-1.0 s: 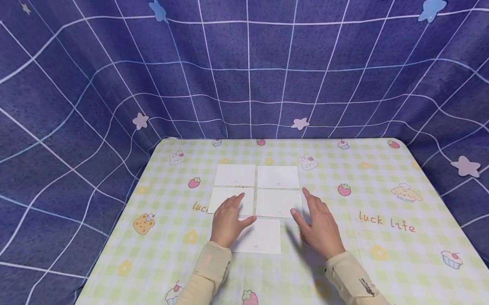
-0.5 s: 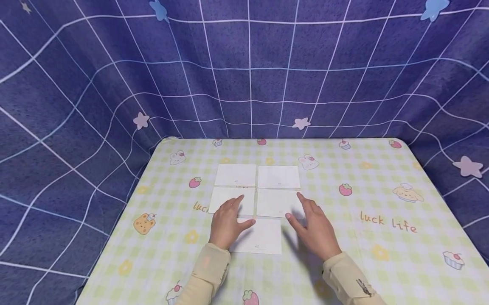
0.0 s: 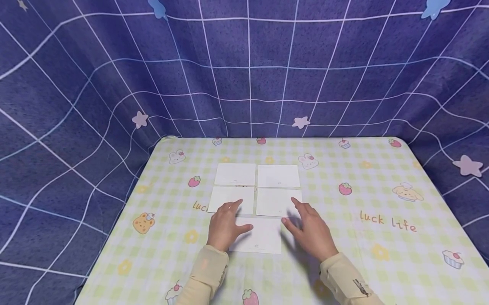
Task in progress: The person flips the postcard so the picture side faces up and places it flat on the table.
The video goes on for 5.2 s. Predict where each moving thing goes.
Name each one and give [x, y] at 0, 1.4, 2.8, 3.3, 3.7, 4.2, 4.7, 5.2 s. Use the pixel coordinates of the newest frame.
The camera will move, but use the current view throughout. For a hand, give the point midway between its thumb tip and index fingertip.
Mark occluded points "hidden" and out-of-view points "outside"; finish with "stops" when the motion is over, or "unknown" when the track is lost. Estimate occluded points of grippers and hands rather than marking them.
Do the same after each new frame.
left hand: [241, 214] [237, 228] [237, 230] [232, 229] [232, 233] [232, 233] [231, 233] [238, 227]
right hand: [282, 209] [271, 225] [269, 232] [270, 230] [270, 228] [272, 237] [272, 240] [282, 235]

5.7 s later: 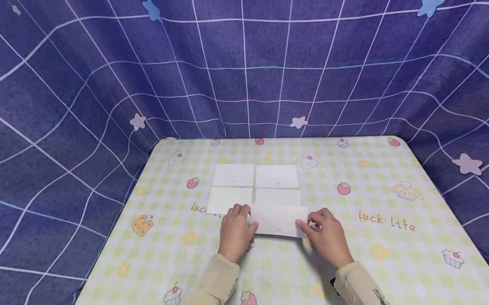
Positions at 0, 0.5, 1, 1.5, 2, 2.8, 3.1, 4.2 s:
green and white postcard: [279, 220] [289, 216] [291, 211] [289, 211] [288, 216] [290, 217] [291, 218] [308, 222]
left hand: [249, 218] [259, 214] [261, 212] [257, 211] [255, 213] [254, 215] [260, 214] [277, 223]
right hand: [296, 225] [306, 223] [312, 214] [315, 216] [304, 217] [307, 217] [307, 217] [325, 223]

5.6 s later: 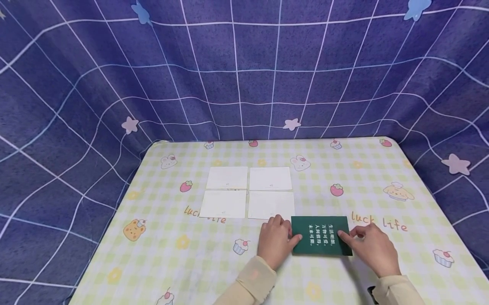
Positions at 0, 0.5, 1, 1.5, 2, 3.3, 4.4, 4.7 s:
left hand: [291, 237] [293, 242] [290, 238] [290, 239] [289, 239] [274, 225] [259, 206] [254, 204]
right hand: [337, 236] [339, 240] [338, 244] [337, 245] [336, 245] [315, 221] [291, 207] [287, 207]

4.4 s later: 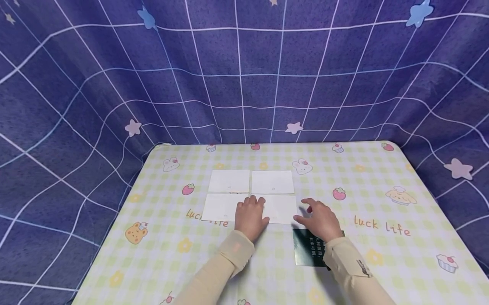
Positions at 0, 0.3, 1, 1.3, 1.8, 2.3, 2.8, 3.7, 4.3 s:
left hand: [261, 210] [257, 207] [252, 205] [253, 206] [254, 207] [254, 207] [253, 206] [250, 206] [250, 209]

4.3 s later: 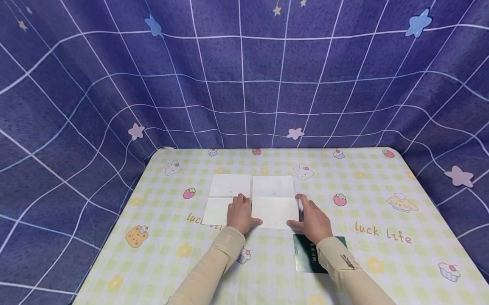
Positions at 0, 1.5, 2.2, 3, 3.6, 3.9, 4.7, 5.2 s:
green and white postcard: [275, 213] [278, 212] [287, 207] [298, 204] [302, 204] [300, 207] [301, 212] [305, 210]
left hand: [251, 213] [253, 212] [260, 205] [268, 203] [272, 201] [268, 203] [267, 210] [276, 210]
right hand: [288, 210] [292, 219] [304, 212] [312, 209] [320, 205] [316, 206] [317, 210] [321, 208]

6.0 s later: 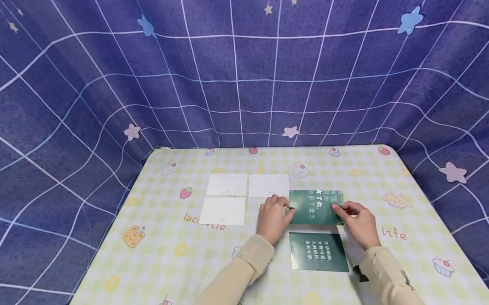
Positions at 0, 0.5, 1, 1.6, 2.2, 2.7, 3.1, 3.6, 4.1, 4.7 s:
green and white postcard: [316, 208] [328, 208] [337, 212] [345, 215] stops
left hand: [287, 209] [297, 210] [306, 213] [313, 217] [317, 217] [316, 218] [316, 219] [313, 216] [303, 212] [288, 209]
right hand: [329, 207] [342, 209] [352, 212] [361, 214] [363, 215] [362, 216] [360, 217] [355, 214] [337, 212] [317, 210]

